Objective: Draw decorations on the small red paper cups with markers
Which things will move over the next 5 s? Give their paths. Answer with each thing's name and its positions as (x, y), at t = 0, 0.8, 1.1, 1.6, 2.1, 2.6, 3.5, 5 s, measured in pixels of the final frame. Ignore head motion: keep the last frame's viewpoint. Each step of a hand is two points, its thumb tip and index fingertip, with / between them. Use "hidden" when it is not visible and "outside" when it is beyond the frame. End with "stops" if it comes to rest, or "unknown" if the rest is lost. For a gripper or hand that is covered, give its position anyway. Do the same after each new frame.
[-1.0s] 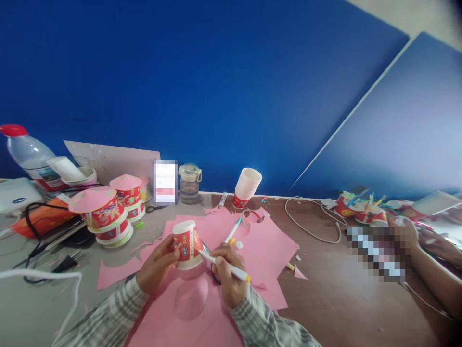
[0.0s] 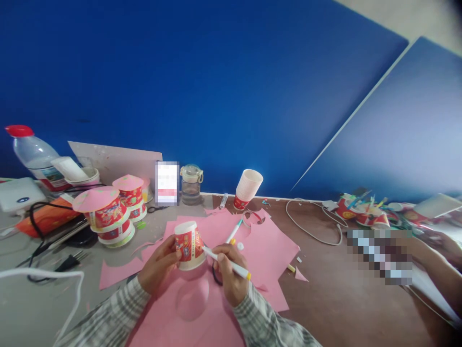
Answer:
white marker with yellow end: (226, 266) (221, 270) (229, 266) (229, 268) (220, 270) (228, 264) (219, 269) (216, 271)

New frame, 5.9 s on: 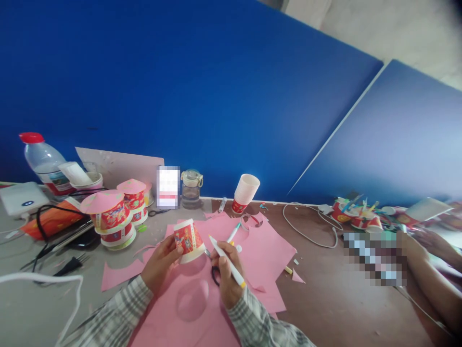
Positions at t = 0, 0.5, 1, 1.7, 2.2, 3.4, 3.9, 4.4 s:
right hand: (221, 256)/(218, 245) (214, 261)/(217, 243) (221, 259)/(215, 250) (217, 255)/(212, 249) (217, 253)/(210, 248) (215, 250)/(209, 247) (213, 254)/(207, 253) unknown

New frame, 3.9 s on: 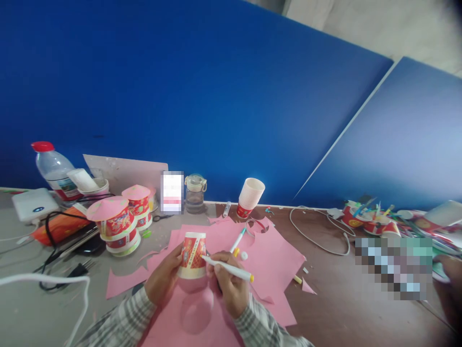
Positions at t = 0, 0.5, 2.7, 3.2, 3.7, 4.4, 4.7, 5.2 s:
white marker with yellow end: (229, 268) hidden hidden (222, 279) (226, 270) (224, 270) (224, 268) (228, 259)

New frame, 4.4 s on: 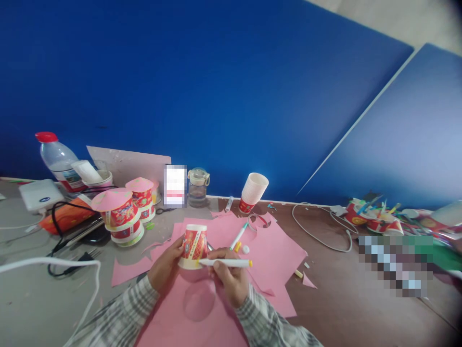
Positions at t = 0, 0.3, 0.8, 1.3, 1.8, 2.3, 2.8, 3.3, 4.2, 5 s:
white marker with yellow end: (226, 262) (226, 260) (230, 252) (230, 253) (232, 250) (231, 251) (229, 255) (227, 258) (227, 260) (231, 252)
right hand: (215, 260)/(210, 259) (217, 256)/(211, 255) (221, 253)/(215, 252) (222, 250)/(216, 248) (224, 249)/(218, 246) (222, 250)/(217, 247) (220, 251)/(215, 249) (218, 256)/(212, 254) (216, 258)/(211, 257) (222, 251)/(217, 249)

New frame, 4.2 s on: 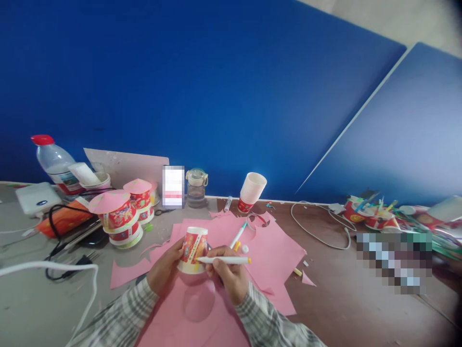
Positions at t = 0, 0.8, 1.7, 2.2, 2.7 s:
right hand: (215, 258)/(209, 257) (221, 251)/(215, 249) (220, 255)/(214, 254) (219, 255)/(213, 255) (214, 260)/(209, 259)

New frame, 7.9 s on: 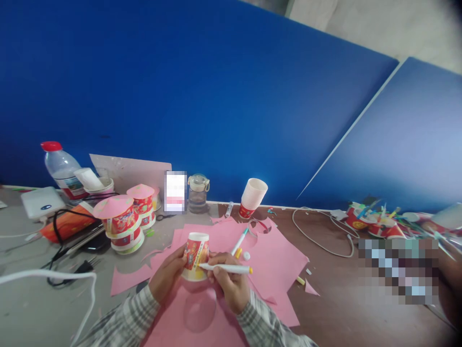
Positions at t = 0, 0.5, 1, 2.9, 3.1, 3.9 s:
right hand: (216, 264)/(211, 264) (217, 265)/(211, 264) (219, 263)/(213, 262) (218, 262)/(212, 260) (214, 268)/(209, 268) (214, 272)/(206, 273)

